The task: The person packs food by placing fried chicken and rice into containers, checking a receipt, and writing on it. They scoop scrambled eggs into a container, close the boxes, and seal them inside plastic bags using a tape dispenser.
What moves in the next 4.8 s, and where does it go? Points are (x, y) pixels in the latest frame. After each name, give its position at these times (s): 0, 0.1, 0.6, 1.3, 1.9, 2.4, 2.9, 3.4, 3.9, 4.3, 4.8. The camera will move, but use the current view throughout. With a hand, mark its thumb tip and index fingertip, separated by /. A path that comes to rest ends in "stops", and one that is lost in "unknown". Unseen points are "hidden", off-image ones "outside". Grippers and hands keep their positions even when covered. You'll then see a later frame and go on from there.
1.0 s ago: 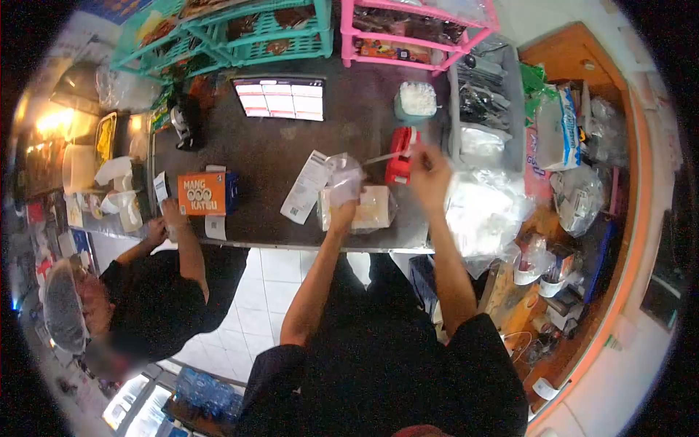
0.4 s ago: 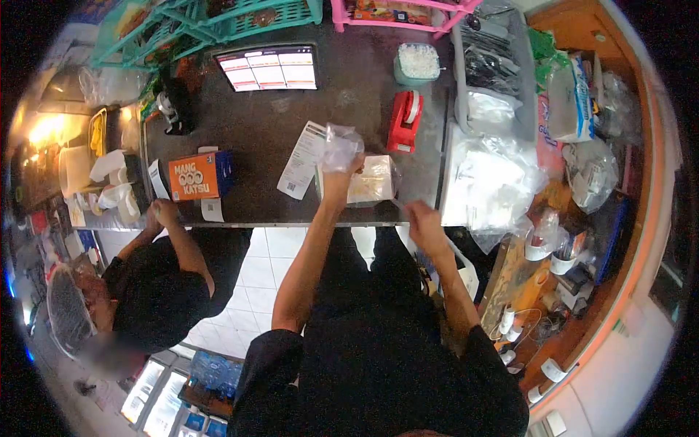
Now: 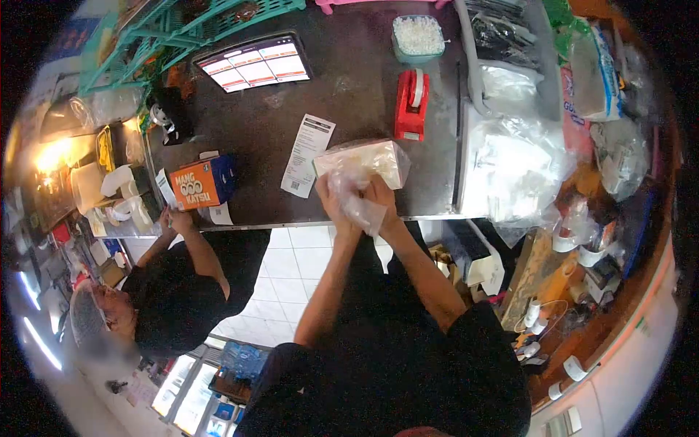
food box in clear plastic bag: (359, 170) (360, 171) (360, 168) (355, 171) (362, 187) (362, 196) stops
white printed receipt: (307, 155) (307, 155) (307, 155) (307, 155) (307, 155) (302, 156) (299, 161) (326, 209) (428, 242) (377, 196) (380, 188)
left hand: (350, 182)/(343, 172) (351, 187)/(339, 177) (351, 188)/(349, 187) (350, 188)/(347, 190) (335, 196)/(321, 169) (309, 143)/(294, 134) (304, 144)/(288, 137) (332, 193)/(316, 168) (425, 243)/(413, 216) (381, 211)/(381, 206) (390, 226)/(381, 220)
right hand: (353, 197)/(356, 180) (356, 196)/(360, 180) (374, 168)/(377, 162) (368, 171)/(369, 165) (411, 145)/(420, 140) (430, 140)/(424, 144) (415, 152)/(418, 166) (456, 195)/(459, 194) (458, 212)/(473, 199) (370, 161)/(369, 153) (397, 118)/(404, 113)

